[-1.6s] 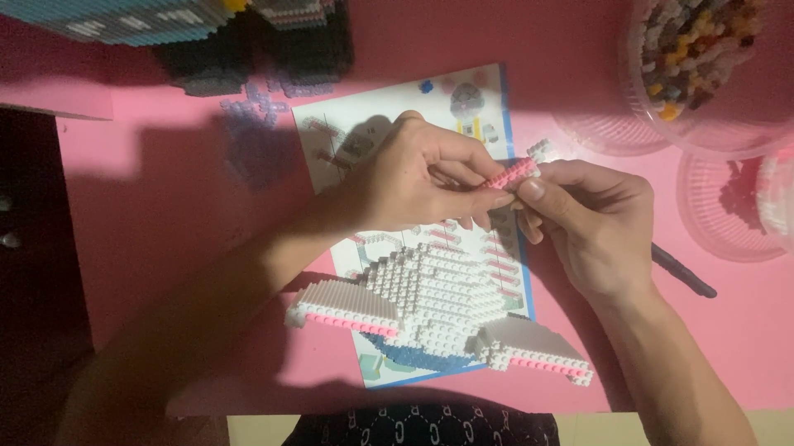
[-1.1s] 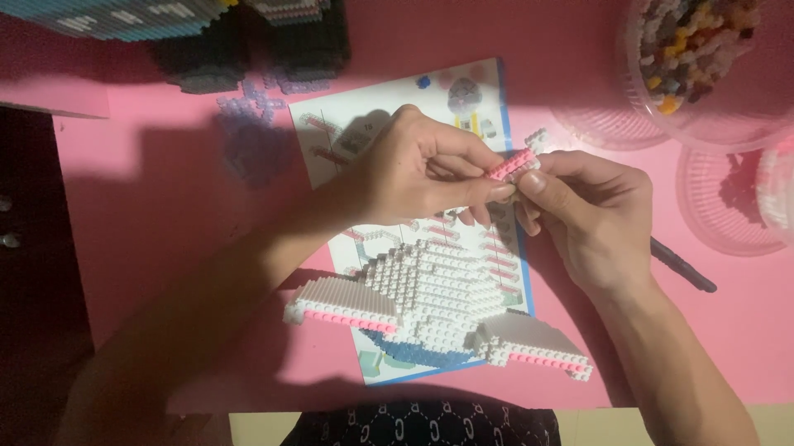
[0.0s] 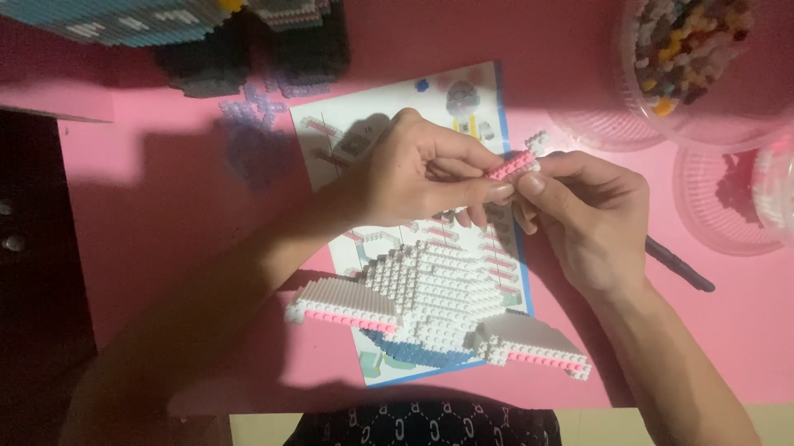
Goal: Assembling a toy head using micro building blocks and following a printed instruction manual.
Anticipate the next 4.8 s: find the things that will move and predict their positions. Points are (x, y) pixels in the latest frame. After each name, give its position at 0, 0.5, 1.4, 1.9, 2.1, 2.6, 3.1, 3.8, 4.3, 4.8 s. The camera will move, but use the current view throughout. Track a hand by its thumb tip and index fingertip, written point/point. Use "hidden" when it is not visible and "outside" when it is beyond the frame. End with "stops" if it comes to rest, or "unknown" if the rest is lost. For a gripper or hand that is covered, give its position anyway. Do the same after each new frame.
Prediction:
left hand: (504, 198)/(517, 180) (500, 194)/(519, 177) (493, 194)/(514, 172) (495, 201)/(518, 174) (492, 199)/(515, 174) (489, 196)/(515, 169) (489, 195)/(516, 170) (495, 189)/(519, 149) (490, 187)/(517, 161) (492, 190)/(523, 160)
right hand: (526, 178)/(526, 177) (521, 175)/(518, 173) (517, 175)/(513, 172) (509, 178)/(508, 175) (504, 177)/(503, 174) (497, 178)/(498, 176) (499, 176)/(499, 174) (495, 173)/(500, 174) (491, 171)/(492, 177) (497, 169)/(501, 177)

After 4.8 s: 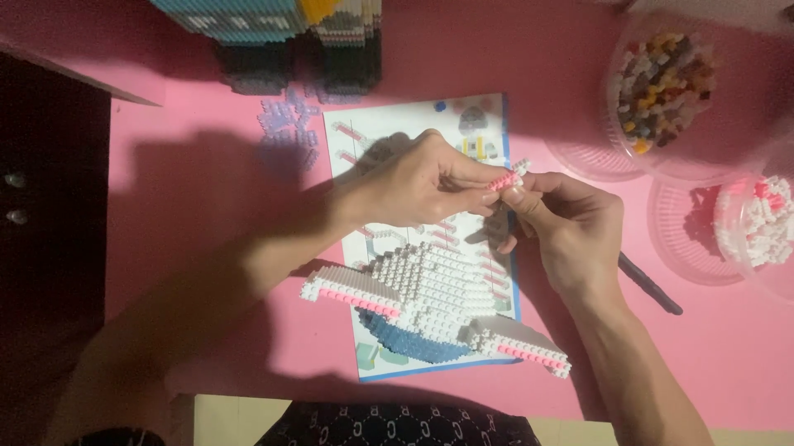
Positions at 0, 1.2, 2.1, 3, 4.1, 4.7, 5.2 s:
pink and white block ear piece: (500, 185) (497, 202) (478, 189) hidden (476, 189) (461, 198) (437, 211)
small black hammer: (625, 265) (628, 261) (568, 263) (563, 220) (564, 226) (616, 263) (617, 272)
left hand: (494, 199)/(522, 176) (500, 208)/(506, 197) (465, 188)/(483, 179) (461, 190)/(479, 180) (462, 189)/(481, 179) (455, 205)/(464, 192) (420, 221)/(424, 208)
right hand: (499, 183)/(501, 191) (647, 313)/(675, 301) (649, 247)/(622, 309) (639, 216)/(634, 271) (643, 222)/(637, 284) (683, 283)/(644, 321) (672, 296)/(662, 331)

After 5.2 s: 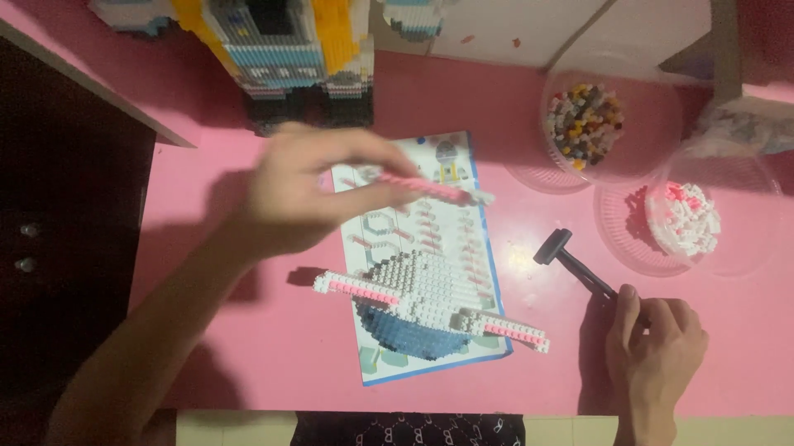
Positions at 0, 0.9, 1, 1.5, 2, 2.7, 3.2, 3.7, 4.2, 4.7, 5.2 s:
pink and white block ear piece: (424, 187) (448, 206) (451, 208) (459, 204) (440, 212) (276, 282) (377, 360) (386, 426) (388, 404) (641, 296) (638, 304)
small black hammer: (583, 273) (555, 254) (555, 234) (548, 252) (586, 251) (588, 265) (586, 258) stops
left hand: (412, 198)/(415, 184) (453, 215)/(449, 201) (451, 212)/(451, 205) (459, 199)/(459, 184) (450, 218)/(450, 211) (283, 289)/(300, 286) (379, 378)/(402, 356) (391, 418)/outside (418, 393)/(413, 382) (267, 308)/(282, 249) (312, 303)/(313, 255)
right hand: (633, 291)/(632, 325) (607, 242)/(617, 306) (606, 231)/(621, 292) (582, 210)/(554, 239) (631, 234)/(608, 280) (633, 292)/(640, 307) (619, 387)/(638, 377) (424, 412)/(451, 415) (421, 388)/(439, 384) (620, 338)/(608, 324) (616, 332)/(619, 323)

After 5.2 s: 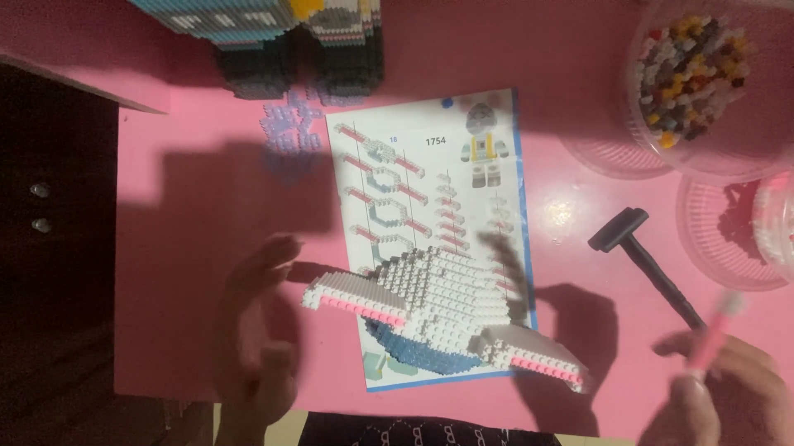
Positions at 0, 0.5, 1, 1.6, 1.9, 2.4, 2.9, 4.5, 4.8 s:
pink and white block ear piece: (713, 336) (645, 350) (661, 374) (667, 375) (685, 372) (512, 438) (453, 445) hidden (447, 440)
white and blue block toy head: (437, 310) (433, 311) (444, 326) (447, 321) stops
left hand: (284, 332)/(287, 269) (313, 353)/(337, 263) (300, 371)/(345, 292) (312, 352)/(347, 285) (312, 359)/(303, 291) (457, 435)/(468, 431) (470, 428)/(461, 415) (376, 362)/(391, 334) (384, 352)/(390, 328)
right hand: (676, 366)/(680, 353) (638, 403)/(602, 336) (659, 422)/(587, 388) (666, 429)/(608, 374) (678, 426)/(654, 392) (550, 430)/(561, 404) outside/(527, 423) unknown

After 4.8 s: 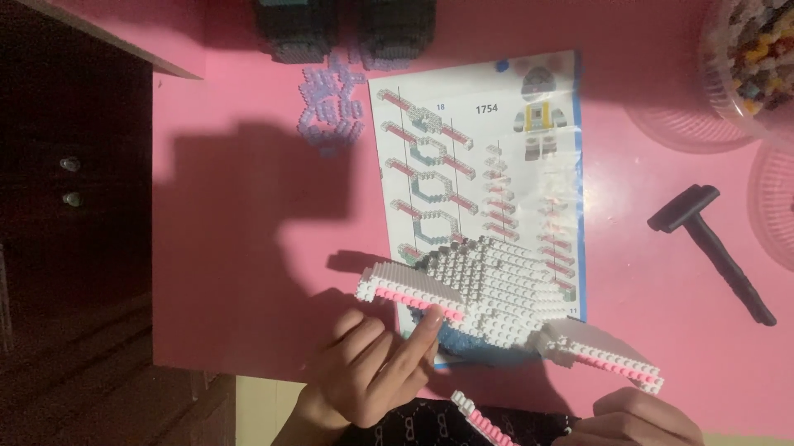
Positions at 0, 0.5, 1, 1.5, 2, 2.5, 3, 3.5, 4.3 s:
pink and white block ear piece: (488, 425) (486, 415) (521, 420) (502, 378) (485, 400) (443, 400) (422, 400) (423, 386) (441, 382)
left hand: (424, 333)/(432, 309) (416, 321)/(430, 305) (418, 320)/(428, 305) (431, 339)/(428, 306) (425, 336)/(426, 318) (374, 367)/(395, 349) (371, 383)/(396, 358) (384, 383)/(388, 366) (393, 388)/(386, 375)
right hand: (570, 428)/outside (563, 424)/(549, 434) (547, 418)/outside (527, 398)/(529, 408) (510, 436)/(502, 382) (487, 402)/(480, 384) (460, 440)/(446, 387) (441, 391)/(448, 380) (467, 405)/(462, 386)

